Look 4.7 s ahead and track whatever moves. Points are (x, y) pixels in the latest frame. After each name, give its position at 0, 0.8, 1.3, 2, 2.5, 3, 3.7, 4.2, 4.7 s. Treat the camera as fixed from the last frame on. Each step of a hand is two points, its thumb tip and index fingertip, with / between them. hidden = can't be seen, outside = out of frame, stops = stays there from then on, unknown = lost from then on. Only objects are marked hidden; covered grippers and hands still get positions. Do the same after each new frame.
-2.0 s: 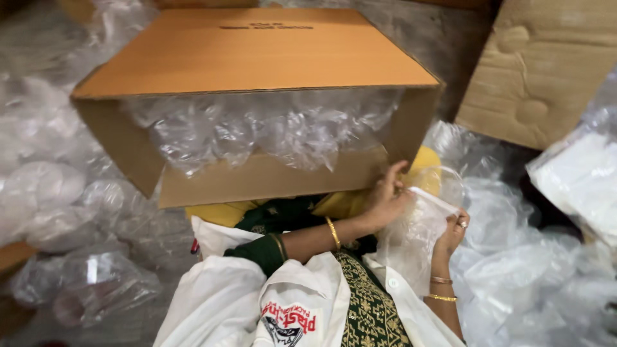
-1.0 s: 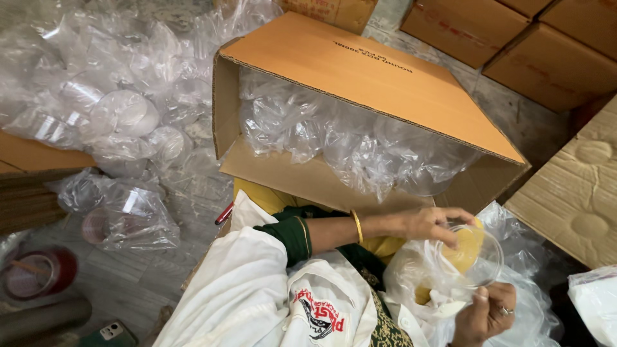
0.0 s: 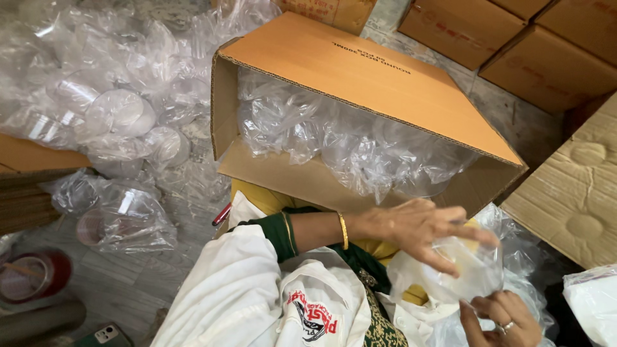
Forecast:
orange cardboard box: (361, 120) (361, 120) (361, 120) (401, 90) (440, 97) (451, 88) (432, 85) (427, 77) (425, 87)
clear round container in plastic wrap: (458, 270) (492, 311) hidden hidden hidden hidden hidden hidden hidden
left hand: (451, 282)/(493, 247) (461, 309)/(473, 313) (370, 235)/(382, 202) (378, 151)/(381, 145) outside (399, 113)/(424, 68) (396, 97)/(404, 69) (364, 2)/(370, 4) (417, 16)/outside
right hand: (465, 302)/(479, 309) (508, 305)/(522, 318) outside (557, 158)/(571, 142) (579, 114)/(583, 103) (555, 148)/(565, 118) (535, 210)/(547, 136) (482, 101)/(503, 66) (491, 88)/(513, 58)

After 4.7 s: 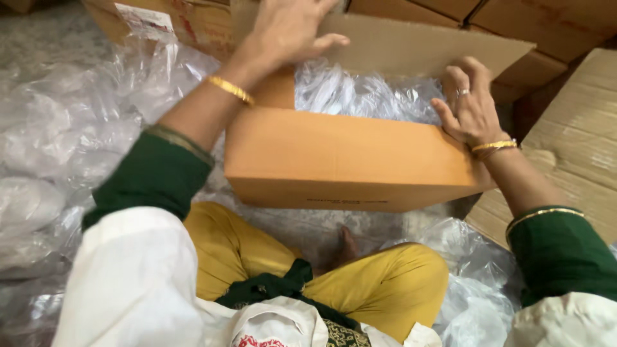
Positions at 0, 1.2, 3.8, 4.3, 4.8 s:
clear empty plastic bag: (46, 325) (46, 325) (40, 340) outside (51, 263)
left hand: (343, 42)/(338, 2) (192, 189)/(187, 173) outside outside outside
right hand: (436, 102)/(452, 69) (393, 82)/(399, 62) unknown

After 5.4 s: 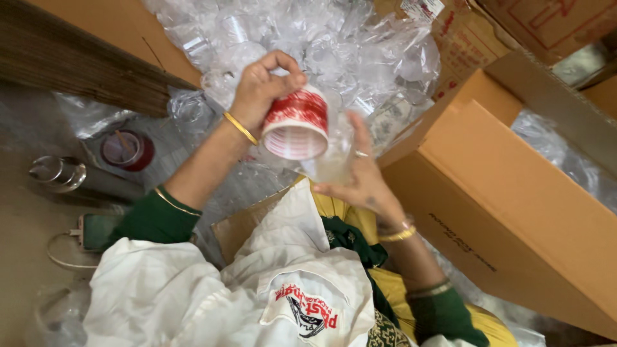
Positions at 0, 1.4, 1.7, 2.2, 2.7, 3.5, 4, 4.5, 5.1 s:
red and white printed tape roll: (295, 123) (346, 153) (350, 153) (359, 164) (373, 168) (377, 170) (381, 171) (382, 171) (373, 172)
clear empty plastic bag: (330, 159) (184, 181) stops
left hand: (299, 79)/(294, 73) (338, 195)/(343, 175) (348, 197)/(354, 176) (346, 201)/(350, 194) (359, 207)/(370, 195) (364, 207)/(376, 197) (366, 208)/(378, 199) (369, 209)/(381, 202) (370, 215)/(374, 197)
right hand: (319, 188)/(358, 116) (338, 179)/(369, 127) (346, 183)/(374, 153) (350, 178)/(368, 171) (374, 185)/(385, 202) (384, 176)/(409, 177) (389, 179)/(414, 183) (394, 179)/(430, 182) (394, 185)/(401, 171)

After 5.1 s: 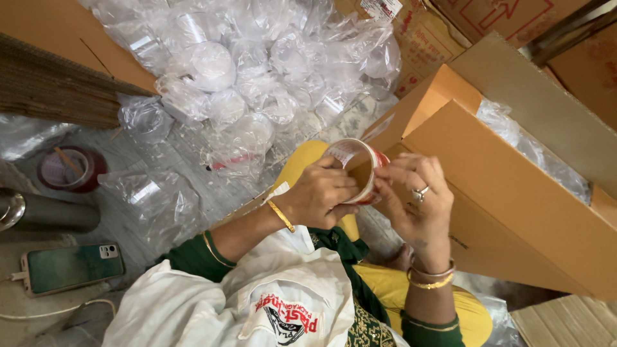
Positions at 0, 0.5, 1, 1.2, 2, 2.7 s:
red and white printed tape roll: (355, 172) (357, 186) (363, 180) (358, 180) (361, 179) (366, 182)
left hand: (353, 213)/(357, 196) (350, 228)/(350, 210) (348, 225)/(349, 207) (346, 223)/(349, 208) (353, 227)/(352, 209) (354, 234)/(356, 212)
right hand: (378, 184)/(385, 170) (376, 207)/(380, 201) (350, 209)/(401, 175) (350, 211)/(391, 183) (360, 213)/(385, 191) (358, 221)/(397, 201)

